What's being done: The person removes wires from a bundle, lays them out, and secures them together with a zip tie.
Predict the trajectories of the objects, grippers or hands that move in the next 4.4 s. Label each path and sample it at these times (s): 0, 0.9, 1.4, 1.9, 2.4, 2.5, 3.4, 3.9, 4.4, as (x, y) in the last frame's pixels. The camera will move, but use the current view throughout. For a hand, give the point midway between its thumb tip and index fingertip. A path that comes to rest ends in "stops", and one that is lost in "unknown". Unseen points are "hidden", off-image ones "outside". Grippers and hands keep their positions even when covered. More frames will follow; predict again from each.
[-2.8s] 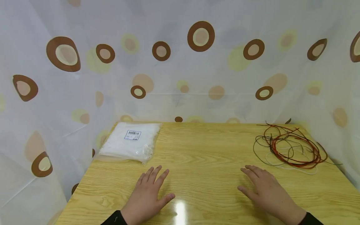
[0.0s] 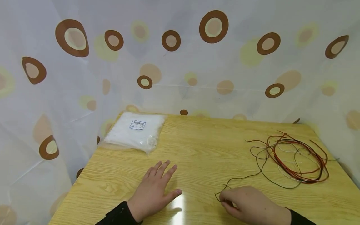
thin black wire: (247, 177) (245, 173) (245, 173) (237, 171) (192, 172) (188, 176) (188, 177) (186, 177) (198, 190)
left hand: (183, 175) (182, 176) (182, 177) (180, 176) (179, 175) (178, 175) (181, 168) (171, 173) (150, 186)
right hand: (227, 200) (268, 161) (272, 163) (265, 154) (213, 155) (207, 156) (216, 198) (229, 200) (258, 207)

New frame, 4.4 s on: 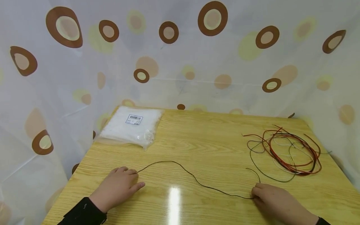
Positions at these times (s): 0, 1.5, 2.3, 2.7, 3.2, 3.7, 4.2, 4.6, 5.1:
thin black wire: (198, 182) (212, 185) (212, 185) (212, 185) (212, 185) (212, 185) (212, 185) (212, 185) (216, 191)
thin green wire: (289, 181) (298, 171) (290, 163) (280, 169) (245, 179) (232, 184) (238, 191) (236, 194) (225, 204)
left hand: (148, 181) (166, 173) (169, 176) (168, 176) (165, 175) (161, 174) (163, 175) (164, 177) (169, 178)
right hand: (254, 199) (259, 172) (258, 166) (243, 166) (207, 181) (188, 192) (191, 191) (234, 184) (225, 194)

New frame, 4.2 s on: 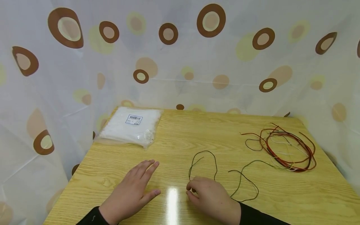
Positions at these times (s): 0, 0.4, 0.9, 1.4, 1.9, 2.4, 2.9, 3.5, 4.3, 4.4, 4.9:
thin black wire: (215, 176) (215, 176) (219, 184) (207, 191) (181, 210) (176, 207) (184, 206) stops
thin green wire: (238, 187) (235, 191) (225, 201) (239, 186) (221, 199) (212, 193) (213, 194) (212, 192) (218, 191) stops
left hand: (165, 173) (165, 175) (170, 176) (174, 177) (174, 176) (172, 175) (174, 175) stops
right hand: (192, 189) (234, 181) (224, 191) (213, 196) (189, 218) (188, 211) (222, 182) (271, 171) (280, 169) (280, 169) (285, 160)

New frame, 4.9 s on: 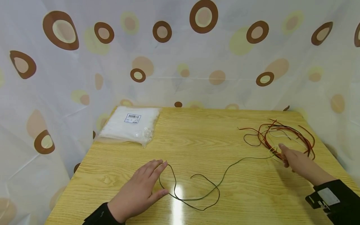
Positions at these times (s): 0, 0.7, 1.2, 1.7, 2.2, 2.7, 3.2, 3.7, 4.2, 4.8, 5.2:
thin green wire: (218, 186) (216, 185) (215, 185) (215, 185) (215, 185) (215, 185) (215, 185) (215, 185) (214, 185) (215, 187) (206, 192)
thin yellow wire: (272, 152) (272, 152) (283, 146) (289, 130) (306, 103) (270, 118) (204, 172) (201, 183) (200, 188) (195, 187) (193, 189)
right hand: (282, 153) (272, 159) (280, 146) (291, 126) (313, 85) (265, 107) (201, 160) (217, 174) (219, 168) (228, 176) (214, 183)

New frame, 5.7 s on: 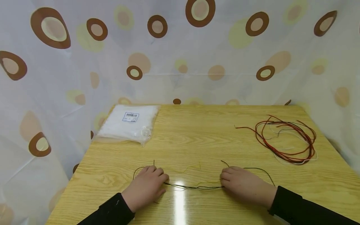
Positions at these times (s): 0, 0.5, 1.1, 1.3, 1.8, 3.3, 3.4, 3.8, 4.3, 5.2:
thin black wire: (186, 187) (193, 183) (192, 190) (192, 193) (193, 194) (196, 199) stops
thin green wire: (211, 187) (222, 183) (222, 191) (222, 193) (225, 196) stops
thin yellow wire: (194, 184) (209, 177) (210, 182) (211, 184) (214, 185) (205, 190) stops
thick red wire: hidden hidden hidden hidden (289, 153) (289, 150) (291, 148) (304, 144) (301, 148) (226, 181)
left hand: (172, 183) (173, 176) (174, 176) (176, 175) (181, 173) (175, 171) (175, 172) (176, 172) (177, 172) (173, 172)
right hand: (226, 183) (245, 180) (241, 179) (240, 178) (242, 179) (290, 154) (290, 152) (306, 130) (299, 123) (202, 159)

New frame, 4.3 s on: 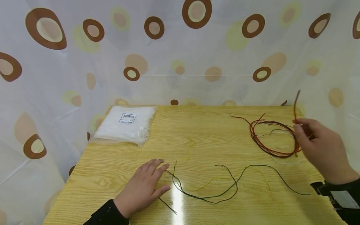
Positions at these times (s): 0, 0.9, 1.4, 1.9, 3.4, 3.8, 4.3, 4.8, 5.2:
thick red wire: (296, 149) (222, 182) (224, 184) (216, 192) stops
thick black wire: (276, 154) (276, 154) (276, 154) (276, 154) (278, 154) (280, 153) (282, 146) (298, 132) (319, 130)
left hand: (174, 173) (170, 173) (167, 171) (168, 172) stops
right hand: (294, 124) (199, 160) (186, 173) (196, 170) (278, 157) (280, 157) (283, 148) (299, 126) (317, 113)

